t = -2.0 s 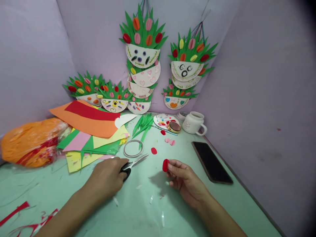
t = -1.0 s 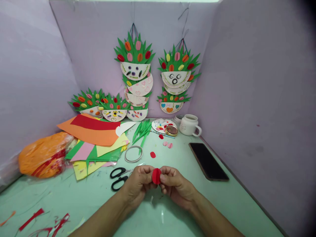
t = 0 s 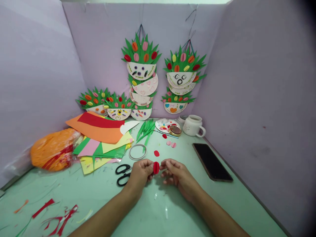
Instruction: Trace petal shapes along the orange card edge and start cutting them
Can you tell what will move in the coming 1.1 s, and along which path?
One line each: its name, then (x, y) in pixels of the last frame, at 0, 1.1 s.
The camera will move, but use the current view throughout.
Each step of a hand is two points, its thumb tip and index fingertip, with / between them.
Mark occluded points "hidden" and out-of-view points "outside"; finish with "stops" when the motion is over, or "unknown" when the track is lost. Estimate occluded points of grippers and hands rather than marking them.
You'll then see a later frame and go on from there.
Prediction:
folded red paper petal: (156, 168) (160, 176)
right hand: (164, 162)/(161, 166) (156, 168)/(158, 171)

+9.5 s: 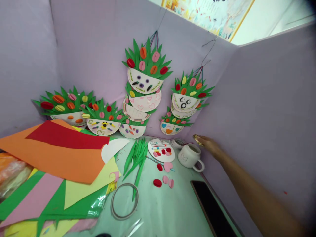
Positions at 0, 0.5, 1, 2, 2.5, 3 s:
gold-rimmed mug lid: (198, 140) (202, 138) (171, 216) (193, 220) hidden hidden
yellow paper petal: hidden hidden (168, 222) (153, 162) (160, 141) hidden
right hand: (194, 139)/(195, 138) (202, 133)/(196, 133) (188, 204)/(169, 197) (214, 216)/(193, 202) unknown

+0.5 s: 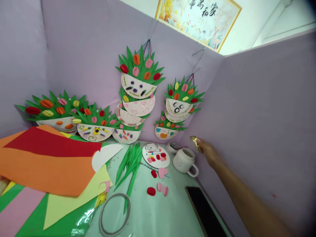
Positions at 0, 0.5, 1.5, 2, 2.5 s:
gold-rimmed mug lid: (196, 143) (164, 230) (187, 232) hidden hidden
yellow paper petal: hidden outside (147, 169) (154, 146) hidden
right hand: (195, 138)/(190, 138) (181, 215)/(161, 207) (207, 226)/(186, 211) unknown

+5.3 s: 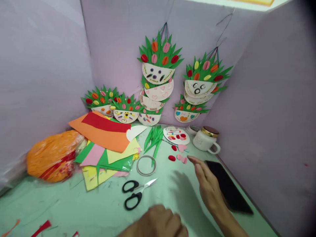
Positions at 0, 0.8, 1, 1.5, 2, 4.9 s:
black-handled scissors: (138, 191) (149, 194) (139, 194) (129, 167) hidden (151, 184)
thin tape roll: (146, 165) (146, 165) (146, 165) (149, 157) (143, 142) (171, 170)
flat red paper petal: (172, 158) (172, 158) (172, 158) (172, 158) (175, 148) (174, 148)
right hand: (197, 163)/(189, 156) (190, 180)/(182, 177) (189, 181)/(182, 178) (182, 192)/(175, 181) (165, 155)/(165, 148) (168, 189)/(164, 182)

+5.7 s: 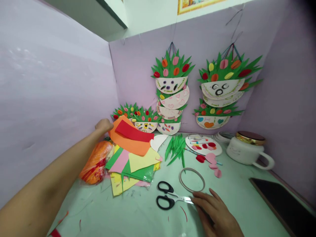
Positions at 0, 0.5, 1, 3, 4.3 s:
black-handled scissors: (173, 196) (173, 196) (173, 196) (138, 153) (138, 153)
orange card sheet: (129, 142) (109, 93) (144, 127) hidden (182, 201)
red card strip: (133, 132) (130, 140) stops
left hand: (115, 124)/(112, 122) (86, 94)/(81, 91) (112, 132)/(110, 130) (133, 152)/(136, 152) (210, 231)/(220, 204)
right hand: (196, 208)/(189, 199) (196, 208)/(191, 197) (182, 205)/(181, 185) unknown

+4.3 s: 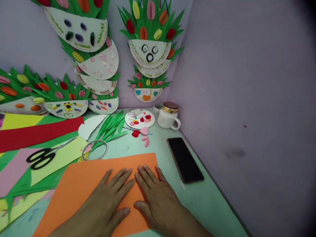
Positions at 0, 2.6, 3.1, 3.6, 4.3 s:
orange card sheet: (101, 194) (112, 179) stops
small orange petal template: hidden hidden (150, 117) (152, 137) (154, 180)
right hand: (135, 204)/(134, 175) (146, 121)/(149, 119) (149, 117)/(151, 117) unknown

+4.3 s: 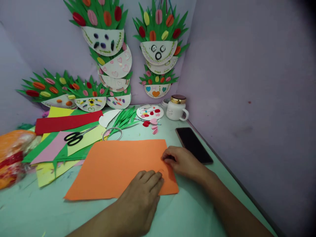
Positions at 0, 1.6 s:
right hand: (168, 161)/(162, 163) (144, 113)/(145, 111)

